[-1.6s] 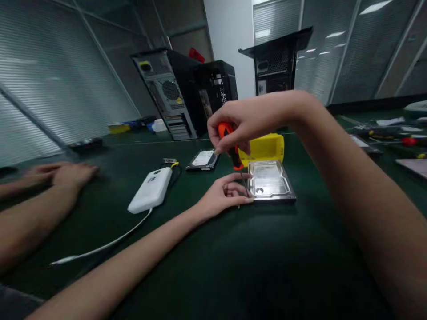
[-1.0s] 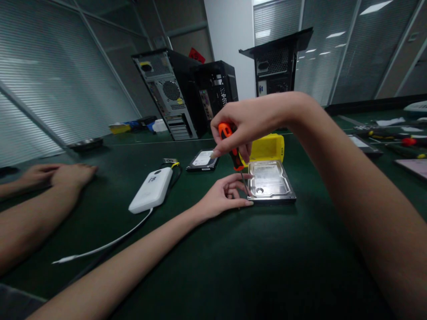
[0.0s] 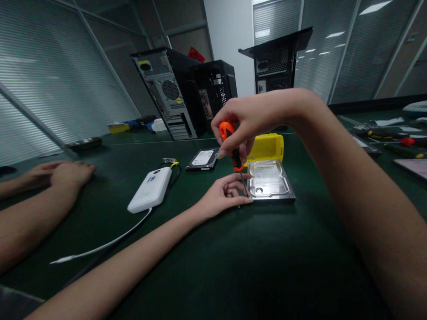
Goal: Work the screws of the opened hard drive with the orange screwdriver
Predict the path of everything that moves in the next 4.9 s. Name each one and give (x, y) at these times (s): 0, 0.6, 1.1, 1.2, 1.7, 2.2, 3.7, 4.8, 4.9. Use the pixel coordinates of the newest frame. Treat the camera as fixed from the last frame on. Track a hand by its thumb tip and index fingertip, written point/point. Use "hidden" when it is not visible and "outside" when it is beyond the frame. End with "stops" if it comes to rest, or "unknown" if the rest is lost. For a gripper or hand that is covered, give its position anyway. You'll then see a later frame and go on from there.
left hand: (252, 201)/(252, 179) (252, 199)/(253, 180) (253, 199)/(254, 182) (253, 198)/(253, 182) (252, 202)/(252, 180) (254, 203)/(253, 181) (255, 204)/(256, 187) stops
right hand: (219, 158)/(223, 151) (217, 160)/(222, 151) (220, 158)/(223, 150) (220, 158)/(224, 151) (227, 154)/(225, 148) (224, 159)/(229, 152) (230, 158)/(230, 153) (206, 127)/(244, 146) (211, 121)/(244, 147)

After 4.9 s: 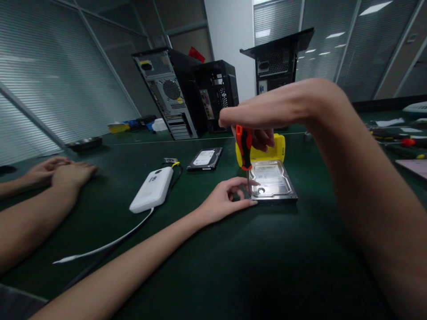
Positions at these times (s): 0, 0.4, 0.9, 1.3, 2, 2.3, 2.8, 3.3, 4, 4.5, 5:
left hand: (257, 204)/(258, 187) (257, 203)/(254, 190) (257, 201)/(252, 191) (257, 201)/(252, 192) (256, 202)/(251, 192) (256, 201)/(251, 193) (257, 206)/(253, 196) stops
right hand: (216, 121)/(247, 147) (224, 138)/(231, 143) (220, 142)/(230, 146) (221, 138)/(231, 147) (230, 152)/(227, 146) (229, 152)/(234, 149) (211, 146)/(240, 148) (219, 139)/(228, 149) (219, 134)/(235, 143) (218, 135)/(241, 143) (206, 134)/(229, 142)

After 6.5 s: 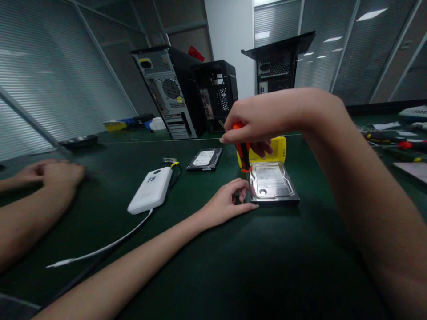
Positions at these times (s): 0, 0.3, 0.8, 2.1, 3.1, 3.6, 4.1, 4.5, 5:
right hand: (225, 142)/(239, 148) (224, 143)/(240, 150) (219, 141)/(236, 150) (222, 138)/(248, 147) (223, 141)/(235, 147) (225, 138)/(235, 144) (222, 140)/(234, 142) (221, 142)/(239, 147) (233, 136)/(238, 146)

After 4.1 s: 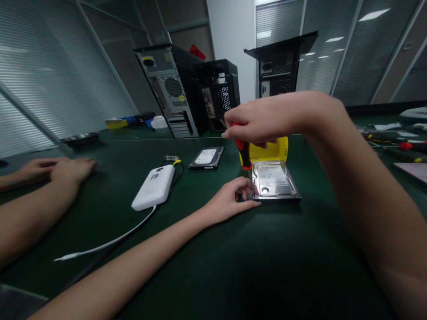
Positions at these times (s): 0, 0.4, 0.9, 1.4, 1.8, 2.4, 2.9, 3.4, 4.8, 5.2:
left hand: (261, 204)/(257, 196) (262, 205)/(257, 195) (261, 205)/(257, 196) (263, 204)/(266, 190) (261, 201)/(266, 190) (261, 200)/(263, 186) (262, 200)/(264, 187) stops
right hand: (227, 137)/(238, 139) (226, 139)/(243, 144) (237, 133)/(242, 143) (224, 140)/(243, 145) (219, 138)/(233, 146) (220, 143)/(229, 147) (220, 143)/(238, 147) (243, 150)/(244, 145) (237, 138)/(242, 141) (233, 147)/(249, 141)

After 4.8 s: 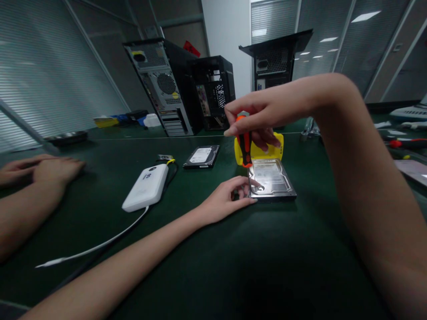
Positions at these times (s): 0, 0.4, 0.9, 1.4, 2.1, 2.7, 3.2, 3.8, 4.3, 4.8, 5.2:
orange and black screwdriver: (246, 156) (246, 157) (247, 156) (248, 156) (246, 156) (245, 154) (240, 154) (239, 154) (235, 155) (235, 155) (239, 155)
right hand: (231, 136)/(236, 139) (226, 146)/(243, 139) (225, 143)/(245, 139) (219, 132)/(240, 137) (225, 128)/(235, 136) (229, 138)/(238, 135) (219, 140)/(233, 142) (224, 142)/(233, 142) (220, 149)/(227, 151) (224, 154)/(229, 151) (240, 161)/(234, 148)

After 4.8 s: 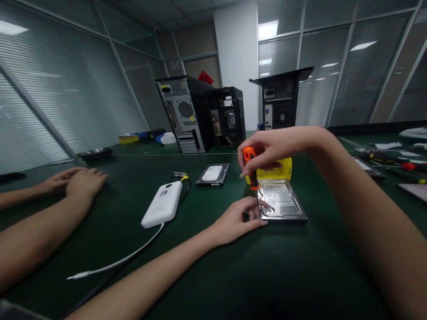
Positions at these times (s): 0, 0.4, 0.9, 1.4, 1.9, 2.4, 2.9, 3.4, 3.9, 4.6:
right hand: (244, 179)/(246, 174) (257, 185)/(250, 172) (242, 168)/(253, 172) (246, 172)/(256, 170) (239, 173)/(255, 172) (234, 168)/(257, 169) (237, 166)/(250, 167) (242, 155)/(253, 170) (242, 155)/(251, 166) (240, 156)/(255, 168)

